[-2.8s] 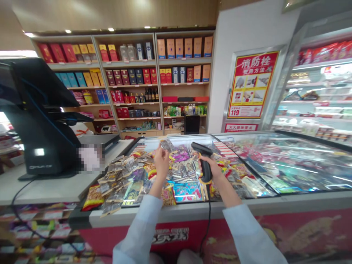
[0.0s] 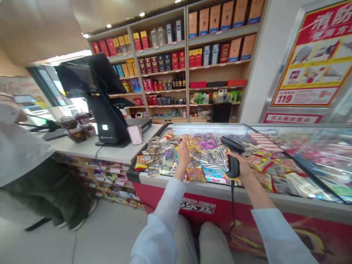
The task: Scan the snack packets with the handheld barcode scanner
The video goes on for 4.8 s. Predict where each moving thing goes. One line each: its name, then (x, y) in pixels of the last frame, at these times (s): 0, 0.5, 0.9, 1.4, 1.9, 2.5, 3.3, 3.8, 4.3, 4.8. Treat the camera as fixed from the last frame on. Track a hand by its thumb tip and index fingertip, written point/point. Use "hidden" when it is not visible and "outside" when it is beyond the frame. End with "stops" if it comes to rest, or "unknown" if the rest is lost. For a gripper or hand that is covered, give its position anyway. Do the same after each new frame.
black and yellow barcode scanner: (248, 162) (209, 157) (210, 159) (209, 160) (210, 161) (210, 161) (211, 158) (286, 160) (312, 176) (303, 174)
yellow and red snack packet: (190, 143) (180, 151) (182, 151) (179, 151) (180, 146) (180, 146) (180, 145) (195, 141) (239, 143) (236, 145)
left hand: (184, 142)/(190, 140) (179, 149)/(176, 147) (184, 153)/(177, 147) (179, 152)/(178, 146) (177, 149)/(177, 143) (178, 149)/(178, 143) (177, 149)/(176, 142) (191, 142)/(190, 139) (241, 149)/(239, 144) (240, 154)/(238, 149)

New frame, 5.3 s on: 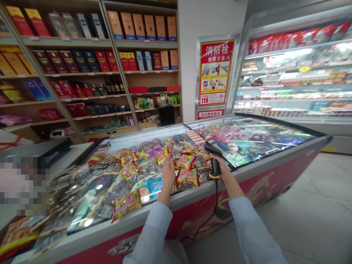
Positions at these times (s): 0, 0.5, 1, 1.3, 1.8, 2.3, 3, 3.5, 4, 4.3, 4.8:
black and yellow barcode scanner: (215, 161) (218, 161) (181, 168) (157, 172) (158, 174) (156, 180) (159, 172) (214, 154) (219, 159) stops
clear packet of brown snack: hidden (149, 168) (149, 168) (144, 168) (134, 164) (124, 167) (133, 162) (171, 147) (176, 151) stops
left hand: (172, 160)/(171, 155) (166, 159)/(165, 154) (140, 170)/(138, 165) (144, 171)/(134, 170) (135, 169)/(132, 165) (124, 169)/(119, 164) (134, 166)/(130, 159) (167, 147)/(166, 142) (174, 159)/(176, 154) (175, 160)/(176, 155) (176, 162)/(177, 155)

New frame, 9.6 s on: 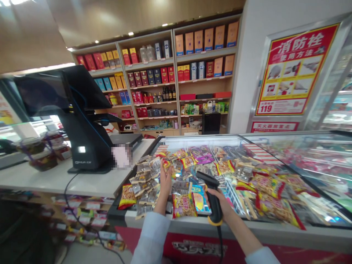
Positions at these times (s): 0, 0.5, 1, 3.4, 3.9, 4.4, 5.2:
black and yellow barcode scanner: (212, 195) (212, 201) (211, 199) (211, 200) (212, 199) (262, 212) (345, 217)
yellow and red snack packet: (167, 168) (164, 174) (165, 175) (162, 178) hidden hidden (250, 166)
left hand: (170, 168)/(164, 160) (160, 169)/(165, 168) (163, 173)/(167, 171) (160, 173)/(164, 169) unknown
right hand: (206, 189)/(207, 193) (205, 195)/(206, 197) (206, 192)/(207, 197) (206, 194)/(206, 196) (208, 193)/(207, 193) (256, 201)/(250, 200) (334, 202)/(328, 204)

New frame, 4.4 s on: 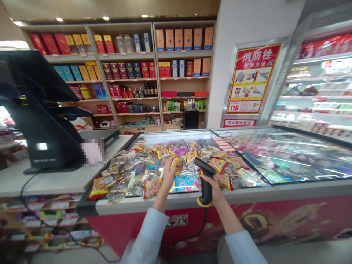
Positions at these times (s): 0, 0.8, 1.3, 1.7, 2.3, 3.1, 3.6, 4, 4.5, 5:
black and yellow barcode scanner: (205, 181) (253, 178) (250, 178) (251, 173) (198, 170) (173, 177) stops
clear packet of brown snack: hidden hidden hidden hidden hidden (148, 168) (152, 167) (145, 156) (143, 154) (143, 154)
right hand: (202, 174)/(200, 175) (249, 170)/(248, 172) (246, 171)/(245, 174) (247, 166)/(245, 169) (194, 164)/(194, 165) (170, 172)/(169, 173) (171, 172)/(171, 175) (174, 172)/(171, 176) (173, 172)/(168, 177) (174, 172)/(169, 179)

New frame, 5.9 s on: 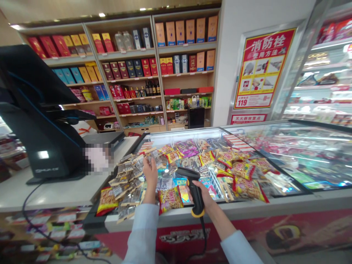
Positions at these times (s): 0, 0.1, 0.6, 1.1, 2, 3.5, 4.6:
black and yellow barcode scanner: (194, 190) (194, 189) (201, 187) (272, 179) (288, 175) (208, 168) (189, 168)
clear packet of brown snack: (153, 158) (153, 157) (163, 166) (220, 159) (229, 156) hidden hidden
left hand: (152, 159)/(151, 160) (152, 158)/(151, 161) (169, 166)/(166, 168) (225, 163)/(214, 152) (237, 161)/(228, 153) (170, 156)/(168, 151) (176, 164)/(171, 153)
right hand: (192, 180)/(187, 189) (192, 180)/(188, 189) (200, 177)/(196, 184) (273, 171)/(264, 175) (290, 170)/(283, 172) (207, 162)/(204, 165) (187, 162)/(184, 168)

